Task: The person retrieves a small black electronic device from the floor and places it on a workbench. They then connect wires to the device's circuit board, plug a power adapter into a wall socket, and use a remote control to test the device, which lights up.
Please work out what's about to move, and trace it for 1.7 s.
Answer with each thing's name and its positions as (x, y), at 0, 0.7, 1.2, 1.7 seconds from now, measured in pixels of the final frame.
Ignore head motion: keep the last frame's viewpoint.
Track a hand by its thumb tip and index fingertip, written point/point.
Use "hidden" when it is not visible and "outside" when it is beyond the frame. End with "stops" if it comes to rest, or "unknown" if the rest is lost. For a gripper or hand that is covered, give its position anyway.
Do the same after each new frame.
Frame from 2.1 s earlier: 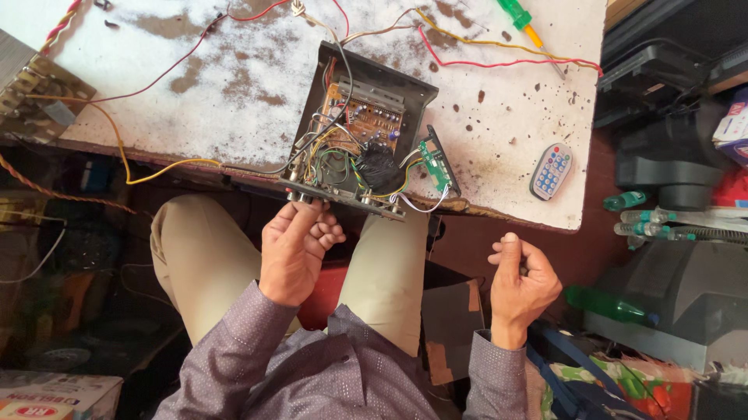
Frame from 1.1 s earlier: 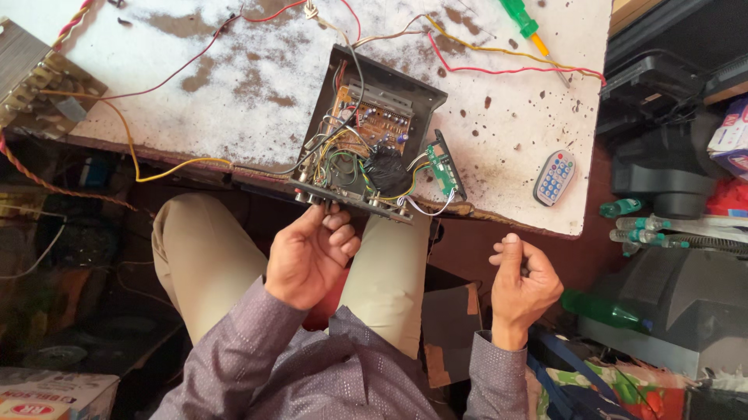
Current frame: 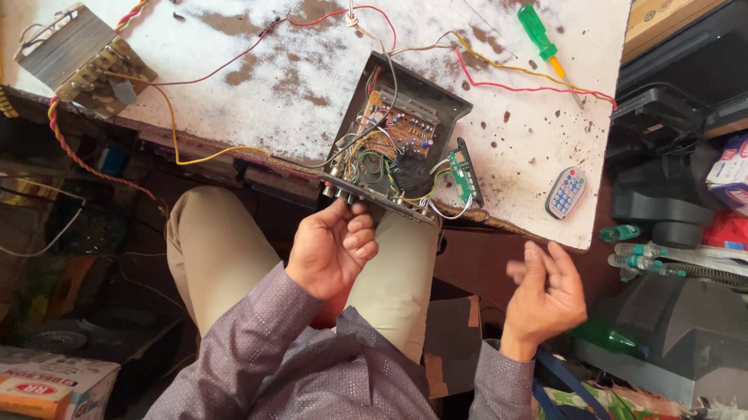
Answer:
yellow soldering iron: (5, 103) outside outside outside
left hand: (341, 195)/(355, 209) (25, 64)/outside outside outside
right hand: (533, 250)/(546, 242) (537, 234)/(525, 237) (398, 221)/(399, 217) outside

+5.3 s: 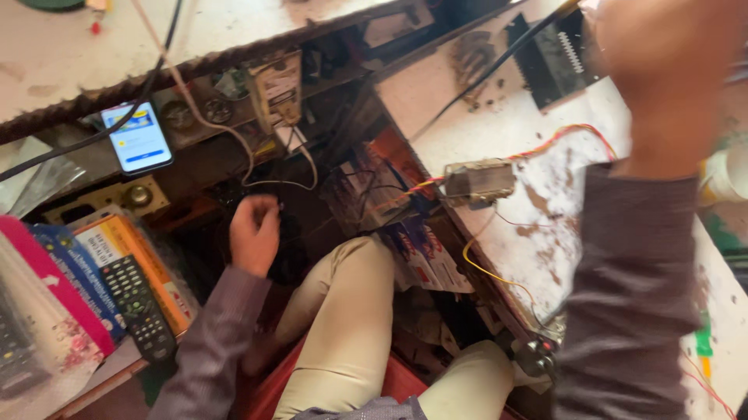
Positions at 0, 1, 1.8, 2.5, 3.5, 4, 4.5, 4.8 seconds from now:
beige power plug: hidden (288, 112) (294, 122) (341, 151) (345, 158) (328, 169) hidden hidden
twisted red and yellow transformer power lead: (403, 195) (397, 209) (400, 210) (398, 203) (398, 194) (392, 200) (402, 203) (400, 204)
left hand: (273, 210)/(273, 202) (287, 130)/(292, 129) (286, 129)/(291, 127) (296, 147)/(300, 148) (307, 148)/(308, 147) (294, 148)/(297, 148) (300, 160)/(301, 162) (300, 160)/(302, 160)

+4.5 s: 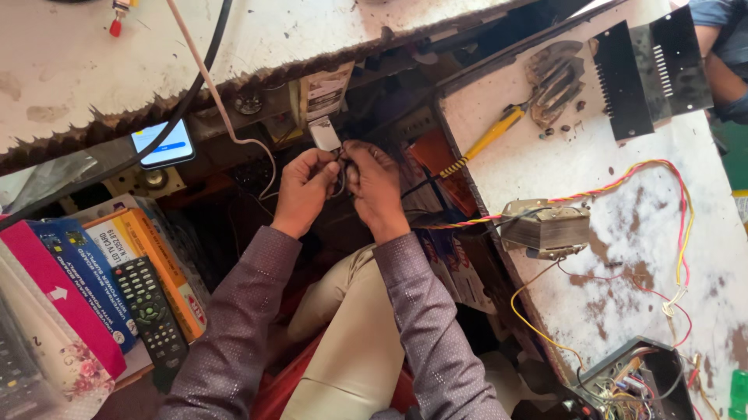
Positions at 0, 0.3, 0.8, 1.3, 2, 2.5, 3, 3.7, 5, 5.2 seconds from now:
beige power plug: hidden hidden hidden (379, 158) (377, 161) (365, 149) (354, 140) (338, 128) (334, 126) (332, 127)
left hand: (336, 165)/(338, 166) (336, 162)/(338, 162) (335, 146)/(337, 148) (333, 137)/(334, 142) (329, 137)/(327, 141) (328, 133)/(330, 141) (329, 133)/(332, 139) (322, 140)/(328, 141) stops
right hand: (353, 146)/(347, 147) (351, 141)/(349, 141) (354, 134)/(359, 127) (363, 157)/(372, 136) (362, 162)/(371, 140) (351, 150)/(362, 139) (347, 143)/(360, 124) (331, 133)/(337, 118) (327, 129)/(337, 113) (324, 127)/(335, 112)

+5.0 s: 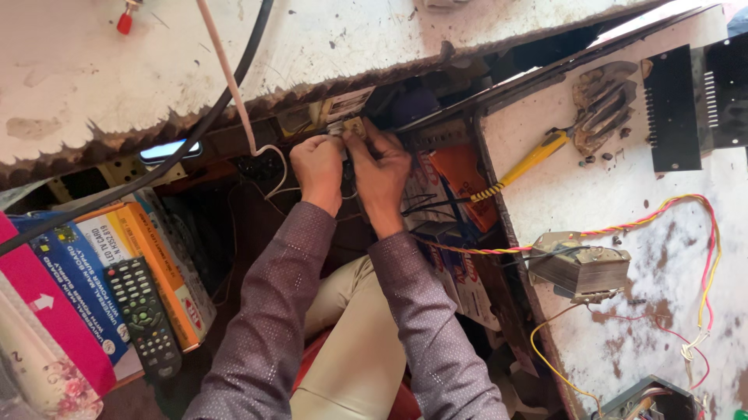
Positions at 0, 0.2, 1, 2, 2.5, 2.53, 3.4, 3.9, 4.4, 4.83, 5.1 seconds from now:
twisted red and yellow transformer power lead: (456, 249) (457, 249) (438, 257) stops
left hand: (337, 140)/(343, 142) (336, 138)/(342, 142) (326, 146)/(327, 140) (145, 82)/(133, 57) (152, 91)/(149, 72) (150, 92)/(149, 76) outside (465, 414)/(482, 409) outside outside outside
right hand: (349, 133)/(361, 117) (346, 131)/(358, 116) (338, 126)/(353, 108) (427, 353)/(430, 343) (427, 364)/(433, 352) (427, 365)/(433, 353) outside outside outside outside outside

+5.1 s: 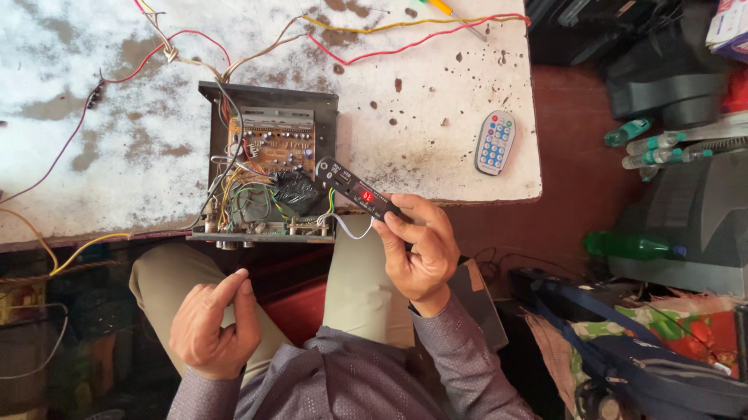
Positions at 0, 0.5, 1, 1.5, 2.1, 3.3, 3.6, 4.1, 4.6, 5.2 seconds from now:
small grey remote control: (494, 144) (494, 144) (494, 144) (494, 144) (494, 144) (426, 240) (389, 270) (392, 275) (389, 285) (511, 137)
black MP3 display module with green circuit board: (361, 192) (362, 190) (359, 192) (362, 192) (366, 189) (354, 202) (352, 204) (352, 204) (352, 204) (368, 172)
left hand: (241, 276)/(239, 270) (244, 278)/(240, 272) (247, 276)/(246, 267) (224, 259)/(253, 252) (276, 268)/(283, 259) (328, 215)/(326, 190) (322, 216)/(325, 195) (325, 217)/(324, 195) (325, 217)/(324, 195) (350, 172)/(349, 147)
right hand: (375, 220)/(392, 217) (377, 219)/(392, 217) (374, 221)/(389, 219) (375, 218)/(389, 217) (379, 216)/(393, 214) (429, 239)/(423, 212) (405, 266)/(377, 244) (400, 263)/(376, 256) (398, 271)/(372, 266) (496, 135)/(537, 111)

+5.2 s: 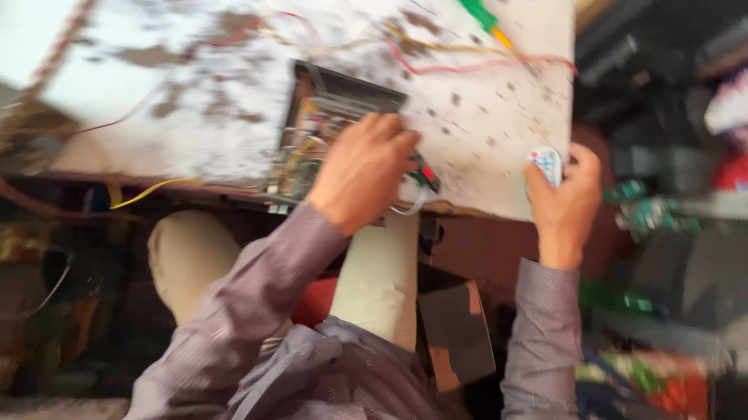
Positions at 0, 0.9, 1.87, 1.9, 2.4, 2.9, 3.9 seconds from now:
left hand: (408, 167)/(413, 144) (301, 273)/(290, 257) (226, 233)/(217, 225) (227, 231)/(218, 224) (253, 254)/(248, 250) (241, 263)/(237, 257) (254, 263)/(252, 258)
right hand: (532, 163)/(573, 148) (492, 253)/(459, 239) (541, 188)/(534, 184) (540, 189)/(533, 185) (521, 194)/(508, 191) (518, 203)/(508, 200) (517, 200)/(505, 197)

